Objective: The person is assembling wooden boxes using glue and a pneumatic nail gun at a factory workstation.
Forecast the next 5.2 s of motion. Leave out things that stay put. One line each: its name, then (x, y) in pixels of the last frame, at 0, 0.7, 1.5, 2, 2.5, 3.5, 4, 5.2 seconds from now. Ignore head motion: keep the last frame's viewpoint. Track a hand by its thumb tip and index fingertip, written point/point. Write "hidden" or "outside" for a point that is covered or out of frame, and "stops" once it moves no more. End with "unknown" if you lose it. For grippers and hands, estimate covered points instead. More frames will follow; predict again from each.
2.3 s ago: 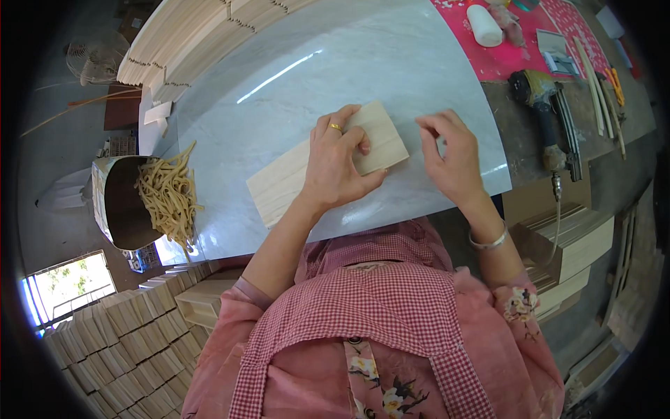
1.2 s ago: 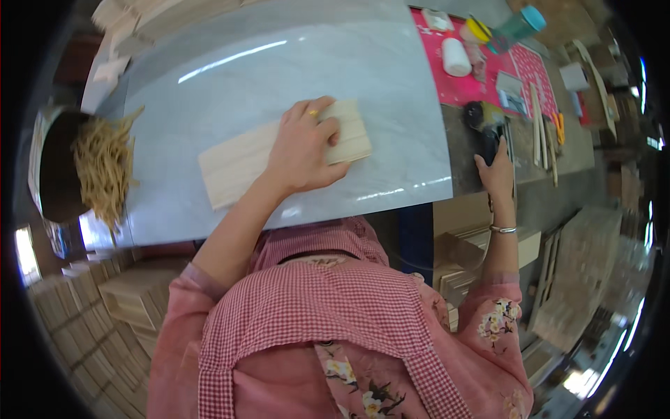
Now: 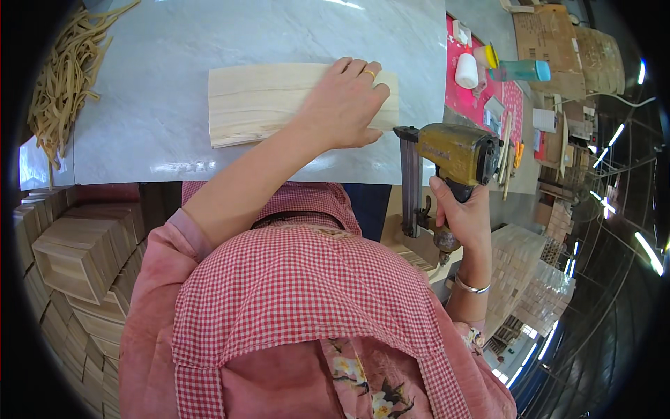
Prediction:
rectangular wooden box: (301, 104) (303, 105) (303, 106) (304, 107) (304, 107) (346, 88) (344, 88) (340, 86)
yellow pneumatic nail gun: (450, 162) (452, 139) (461, 117) (454, 95) (455, 93) (446, 141) (440, 143) (373, 151)
left hand: (374, 124)/(372, 95) (374, 126)/(370, 98) (374, 125)/(373, 97) (374, 128)/(372, 99) (374, 128)/(373, 99) (295, 119)/(297, 94) (296, 117)/(295, 102) (287, 130)/(279, 98)
right hand: (434, 182)/(437, 188) (434, 156)/(439, 170) (446, 133)/(449, 144) (441, 111)/(445, 124) (442, 109)/(448, 123) (431, 159)/(438, 176) (425, 161)/(432, 180) (362, 184)/(372, 179)

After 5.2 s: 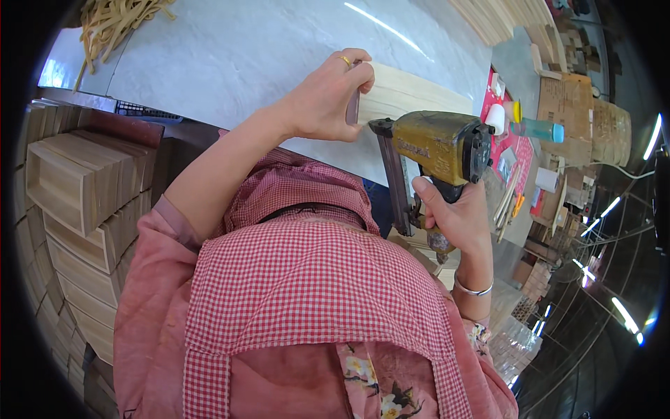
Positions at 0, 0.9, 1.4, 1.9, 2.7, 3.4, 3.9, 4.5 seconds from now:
rectangular wooden box: (406, 100) (406, 103) (395, 98) (393, 99) (394, 104) stops
yellow pneumatic nail gun: (438, 157) (414, 133) (388, 80) (376, 61) (392, 13) (461, 26) (518, 89) (517, 76)
left hand: (351, 121)/(359, 90) (354, 123)/(358, 91) (358, 122)/(359, 82) (358, 128)/(353, 86) (299, 112)/(287, 96) (320, 127)/(311, 110) (404, 130)/(415, 106) (401, 130)/(411, 106)
right hand: (418, 183)/(422, 183) (417, 184)/(422, 183) (415, 151)/(423, 148) (415, 148)/(424, 141) (435, 112)/(444, 111) (457, 109)/(464, 114) (482, 133)/(485, 140) (477, 126)/(478, 129)

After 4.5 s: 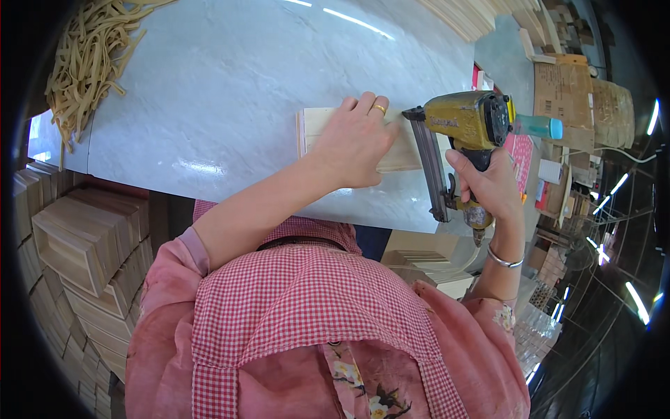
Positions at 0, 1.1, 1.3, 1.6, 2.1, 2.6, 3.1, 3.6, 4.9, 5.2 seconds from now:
rectangular wooden box: (361, 139) (244, 87) (229, 88) (224, 91) (71, 328) (75, 276) (83, 301) stops
yellow pneumatic nail gun: (466, 131) (480, 199) (476, 189) (481, 202) (481, 202) (481, 202) (481, 202) (481, 202) hidden hidden
left hand: (370, 163)/(378, 135) (190, 98)/(197, 100) (202, 117)/(194, 101) (184, 129)/(181, 120) (90, 338)/(83, 330) (89, 295)/(88, 288) (67, 307)/(65, 304) (137, 151)/(144, 164) outside outside
right hand: (450, 155)/(454, 154) (472, 208)/(486, 197) (468, 192)/(482, 185) (485, 167)/(490, 167) (437, 108)/(445, 96) (436, 125)/(443, 111) (414, 131)/(422, 117) (465, 83)/(468, 81) (497, 47)/(480, 58) (504, 109)/(491, 104)

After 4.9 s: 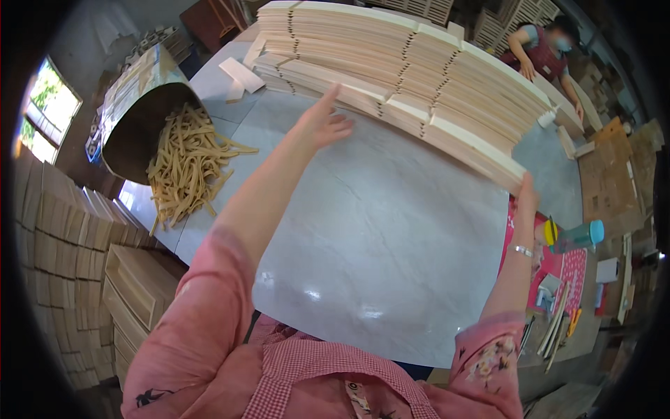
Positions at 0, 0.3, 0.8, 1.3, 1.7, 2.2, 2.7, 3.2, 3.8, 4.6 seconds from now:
bundle of grooved wooden planks: (393, 108) (399, 143) (367, 283) (381, 262) (391, 284) (385, 241) (386, 252) (389, 257) (382, 274) (377, 273)
left hand: (338, 85)/(336, 113) (355, 123)/(354, 127) (313, 270)/(319, 270) (329, 259)/(330, 259) (304, 271)/(321, 247) (287, 222)/(298, 198) (283, 245)/(291, 219) (277, 261)/(283, 232) (267, 281)/(267, 255) (238, 259)/(226, 223)
right hand: (527, 172)/(516, 187) (540, 235)/(530, 233) (512, 336)/(521, 333) (504, 337)/(519, 333) (460, 314)/(480, 288) (457, 280)/(467, 264) (451, 302)/(466, 282) (441, 316)/(460, 298) (425, 347)/(447, 333) (467, 343)/(481, 337)

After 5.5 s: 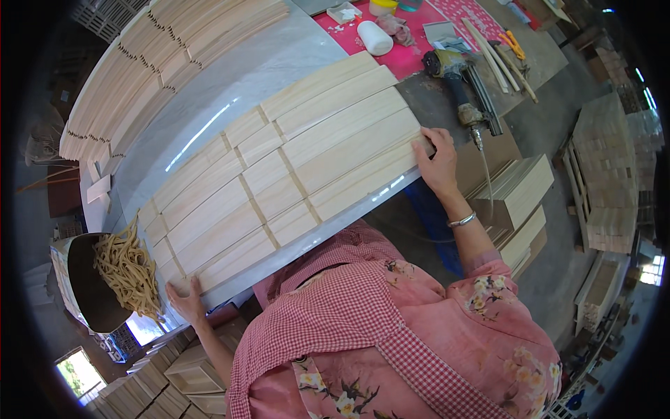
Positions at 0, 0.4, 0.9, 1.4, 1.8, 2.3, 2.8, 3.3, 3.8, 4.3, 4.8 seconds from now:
pile of tan rubber strips: (128, 270) (128, 270) (128, 270) (123, 278) (123, 274) (117, 279) (128, 282) stops
left hand: (190, 279)/(169, 283) (171, 261)/(157, 262) (178, 254)/(167, 256) (148, 245)/(136, 227) (145, 262)/(144, 255) (139, 262)/(137, 254) (162, 239)/(151, 241) (163, 243)/(152, 246) (155, 225)/(142, 225) (158, 222)/(147, 221) (158, 221)/(144, 228)
right hand: (416, 145)/(422, 130) (407, 121)/(411, 111) (413, 117)/(412, 109) (419, 110)/(423, 100) (422, 110)/(425, 101) (411, 114)/(414, 97) (397, 94)/(401, 82) (394, 95)/(394, 84) (377, 80)/(383, 66) (375, 81)/(380, 70) (374, 92)/(380, 70)

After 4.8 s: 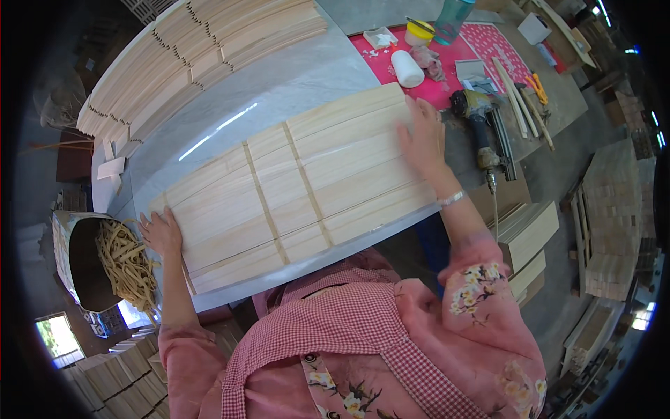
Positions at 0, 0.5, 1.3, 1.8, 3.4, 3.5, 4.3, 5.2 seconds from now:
white glue bottle with red nozzle: (407, 68) (407, 68) (407, 68) (407, 68) (407, 68) (407, 68) (412, 64) (307, 164)
crumpled pinkish rag: (428, 63) (428, 63) (428, 63) (428, 63) (428, 63) (428, 63) hidden (391, 63)
left hand: (166, 212)/(151, 215) (276, 151)/(258, 129) (224, 189)/(209, 171) (180, 285)/(170, 285) (191, 284)/(174, 282) (192, 284)/(173, 281) (334, 218)/(314, 184) (323, 180)/(307, 162)
right hand: (401, 124)/(410, 102) (353, 219)/(352, 191) (404, 174)/(410, 157) (430, 169)/(432, 160) (438, 163)/(439, 153) (437, 162)/(439, 149) (409, 68)/(428, 61) (382, 72)/(387, 63)

